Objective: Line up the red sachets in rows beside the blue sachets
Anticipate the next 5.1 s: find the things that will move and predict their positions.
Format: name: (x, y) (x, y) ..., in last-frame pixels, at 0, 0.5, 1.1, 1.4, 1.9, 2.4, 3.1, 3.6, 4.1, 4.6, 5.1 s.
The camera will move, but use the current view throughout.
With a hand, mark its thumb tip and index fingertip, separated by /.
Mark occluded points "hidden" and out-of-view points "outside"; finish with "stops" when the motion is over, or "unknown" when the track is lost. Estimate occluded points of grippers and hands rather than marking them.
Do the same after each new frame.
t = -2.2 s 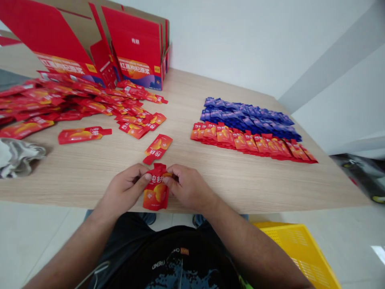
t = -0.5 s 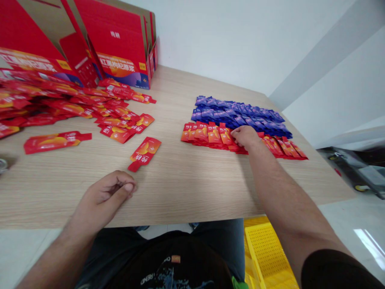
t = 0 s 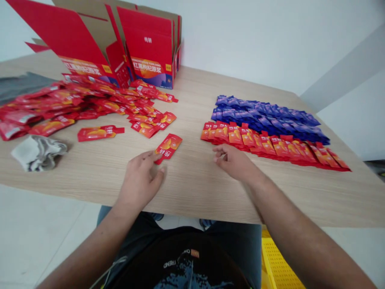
red sachet: (168, 148) (188, 165) (188, 178) (199, 168) (268, 134) (258, 138) (257, 138) stops
left hand: (162, 169)/(161, 157) (167, 177)/(173, 177) (172, 180)/(174, 173) (170, 177)/(168, 169) stops
right hand: (214, 159)/(212, 151) (185, 147)/(180, 140) (191, 169)/(190, 171) (207, 163)/(206, 165) (276, 132)/(275, 134) (270, 137)/(264, 140) (268, 137)/(268, 137) (266, 137)/(265, 130) (256, 139)/(257, 136) (257, 141)/(261, 138) (252, 146)/(257, 137)

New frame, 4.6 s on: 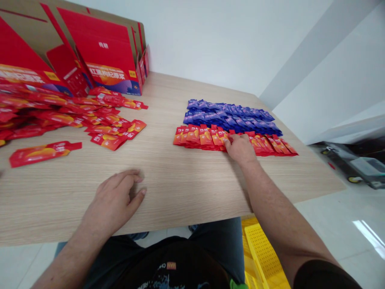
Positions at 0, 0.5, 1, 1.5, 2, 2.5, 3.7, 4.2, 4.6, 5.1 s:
red sachet: (135, 128) (135, 128) (135, 128) (135, 128) (135, 128) (135, 128) (135, 128) (135, 128) (151, 151) (169, 181)
red sachet: hidden hidden hidden hidden (111, 142) (111, 142) (128, 157) (128, 165) (124, 166) (128, 178)
red sachet: hidden hidden hidden hidden hidden hidden (135, 167) (138, 177) (137, 179) (125, 183)
left hand: (143, 189)/(140, 182) (143, 189)/(140, 182) (142, 188)/(140, 182) (143, 189)/(140, 182) (141, 192)/(142, 185) (110, 169)/(111, 164) (132, 179)/(140, 165) (132, 188)/(144, 174) (132, 188)/(144, 175) (134, 181)/(144, 168)
right hand: (226, 140)/(230, 137) (222, 146)/(226, 136) (224, 145)/(229, 138) (226, 148)/(232, 140) (230, 181)/(230, 174) (227, 182)/(228, 176) (225, 184)/(225, 179) (158, 160)/(158, 150) (152, 159)/(152, 149) (179, 177)/(170, 173)

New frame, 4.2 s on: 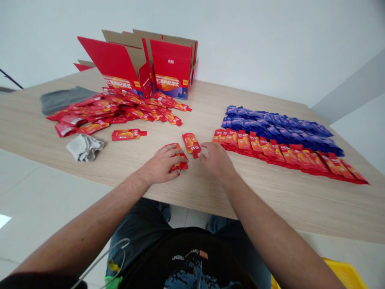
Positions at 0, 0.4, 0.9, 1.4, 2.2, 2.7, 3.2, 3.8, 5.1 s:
red sachet: (191, 144) (189, 146) (209, 172) (213, 175) (296, 149) (280, 149) stops
red sachet: (177, 152) (176, 152) (183, 160) (188, 152) (188, 152) (188, 152) (188, 152) (188, 152) (208, 184)
red sachet: (179, 165) (179, 166) (173, 165) (168, 164) (168, 164) (168, 164) (173, 166) (179, 169) (179, 164)
left hand: (177, 171)/(186, 163) (177, 171)/(186, 163) (184, 164)/(190, 156) (207, 172)/(204, 179) (172, 162)/(170, 162) unknown
right hand: (199, 153)/(199, 145) (192, 152)/(193, 144) (218, 170)/(211, 165) (239, 168)/(243, 156) (297, 149)/(301, 155) (286, 150)/(285, 155) (285, 156)/(284, 158) (213, 178)/(212, 171) (210, 180)/(211, 175)

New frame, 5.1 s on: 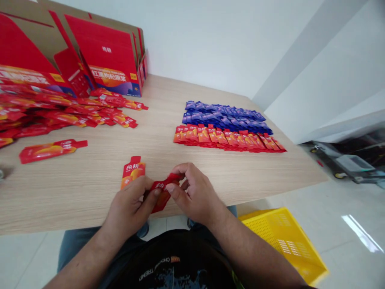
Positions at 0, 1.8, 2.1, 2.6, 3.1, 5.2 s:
red sachet: (164, 191) (238, 139) stops
red sachet: (133, 173) (133, 173) (136, 175) (139, 171) (138, 171) (252, 141)
right hand: (167, 185)/(169, 179) (243, 138)/(243, 138) (199, 179)/(197, 174) (146, 184)/(146, 168) (144, 182)/(148, 169) (255, 138)/(256, 140)

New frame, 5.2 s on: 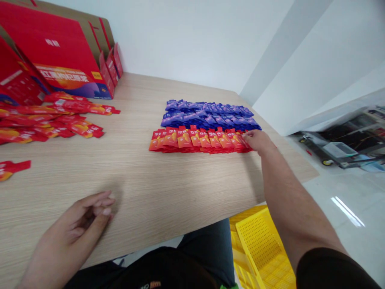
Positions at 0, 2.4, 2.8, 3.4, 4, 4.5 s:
red sachet: (86, 129) (106, 145) (116, 178) (131, 209) (133, 211) (129, 222)
bunch of red sachets: (54, 126) (66, 143) (77, 168) (89, 191) (84, 181) (84, 181)
left hand: (109, 210)/(109, 195) (88, 135)/(88, 125) (99, 164)/(105, 150) (109, 191)/(114, 170) (114, 218)/(125, 197) (108, 221)/(111, 195)

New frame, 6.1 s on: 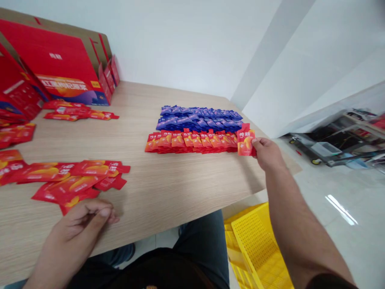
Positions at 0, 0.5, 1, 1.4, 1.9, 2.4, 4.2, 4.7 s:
red sachet: (245, 140) (236, 139) (235, 141) hidden hidden hidden hidden hidden
red sachet: (73, 186) (73, 186) (73, 186) (73, 186) (73, 189) (72, 187) (248, 137) (245, 141)
right hand: (248, 140)/(249, 145) (239, 137)/(241, 139) (242, 137)/(240, 139) (211, 176)/(212, 175) (209, 179)/(211, 176) (207, 179)/(209, 177) (252, 139)/(255, 138) (246, 139)/(249, 141)

